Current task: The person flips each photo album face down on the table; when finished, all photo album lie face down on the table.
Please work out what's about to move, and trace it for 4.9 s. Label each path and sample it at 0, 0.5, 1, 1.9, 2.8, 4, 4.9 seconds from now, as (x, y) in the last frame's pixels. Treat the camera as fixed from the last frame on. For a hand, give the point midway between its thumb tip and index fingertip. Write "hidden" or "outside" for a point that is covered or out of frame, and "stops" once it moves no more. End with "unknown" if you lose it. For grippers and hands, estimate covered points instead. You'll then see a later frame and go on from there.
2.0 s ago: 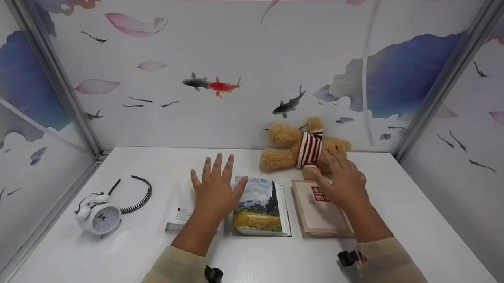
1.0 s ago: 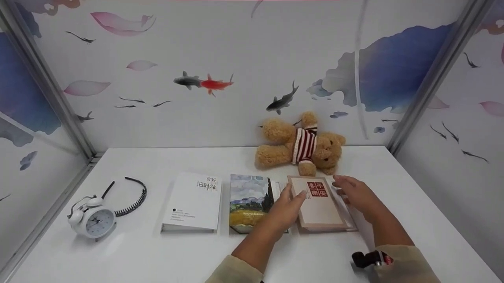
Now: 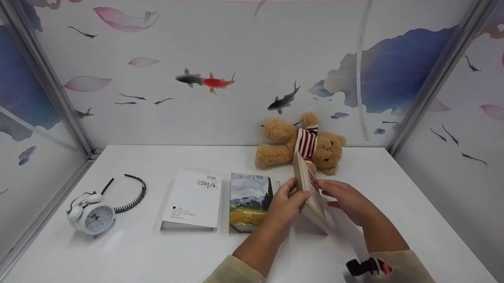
beige photo album with red characters: (311, 193) (312, 189) (315, 187) (327, 196) (323, 203) stops
left hand: (308, 184) (315, 181) (316, 182) (311, 199) (308, 197) (260, 169) (222, 175)
right hand: (319, 181) (320, 167) (322, 166) (338, 172) (338, 186) (298, 170) (269, 173)

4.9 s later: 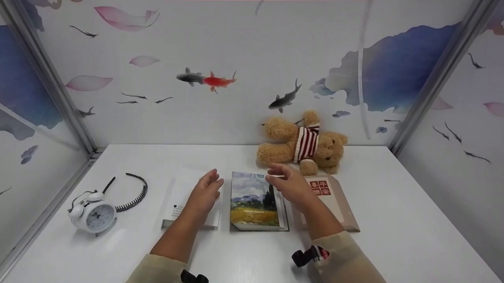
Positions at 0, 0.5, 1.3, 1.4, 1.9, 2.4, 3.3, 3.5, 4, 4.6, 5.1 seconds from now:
photo album with landscape painting cover: (258, 201) (258, 201) (253, 195) (253, 195) (254, 190) (254, 190) (262, 190) (261, 191) (264, 193) (261, 195) (259, 196)
left hand: (223, 174) (235, 185) (240, 180) (241, 180) (244, 176) (248, 181) (252, 194) (257, 196) (262, 201) (259, 206) (257, 207)
right hand: (270, 172) (268, 181) (260, 178) (259, 176) (259, 166) (261, 170) (272, 169) (273, 169) (277, 173) (278, 179) (278, 182)

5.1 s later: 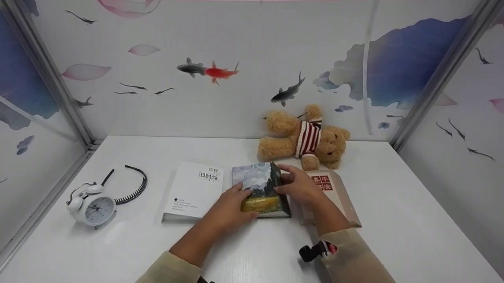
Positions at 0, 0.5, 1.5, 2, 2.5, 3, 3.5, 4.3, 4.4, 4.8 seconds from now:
white photo album: (194, 192) (194, 192) (194, 192) (194, 192) (194, 188) (196, 185) (196, 183) (210, 184) (210, 184) (206, 187)
left hand: (259, 201) (247, 184) (180, 177) (182, 181) (182, 175) (185, 169) (194, 166) (196, 184) stops
right hand: (279, 177) (265, 171) (219, 178) (215, 183) (212, 185) (210, 178) (210, 170) (223, 170) stops

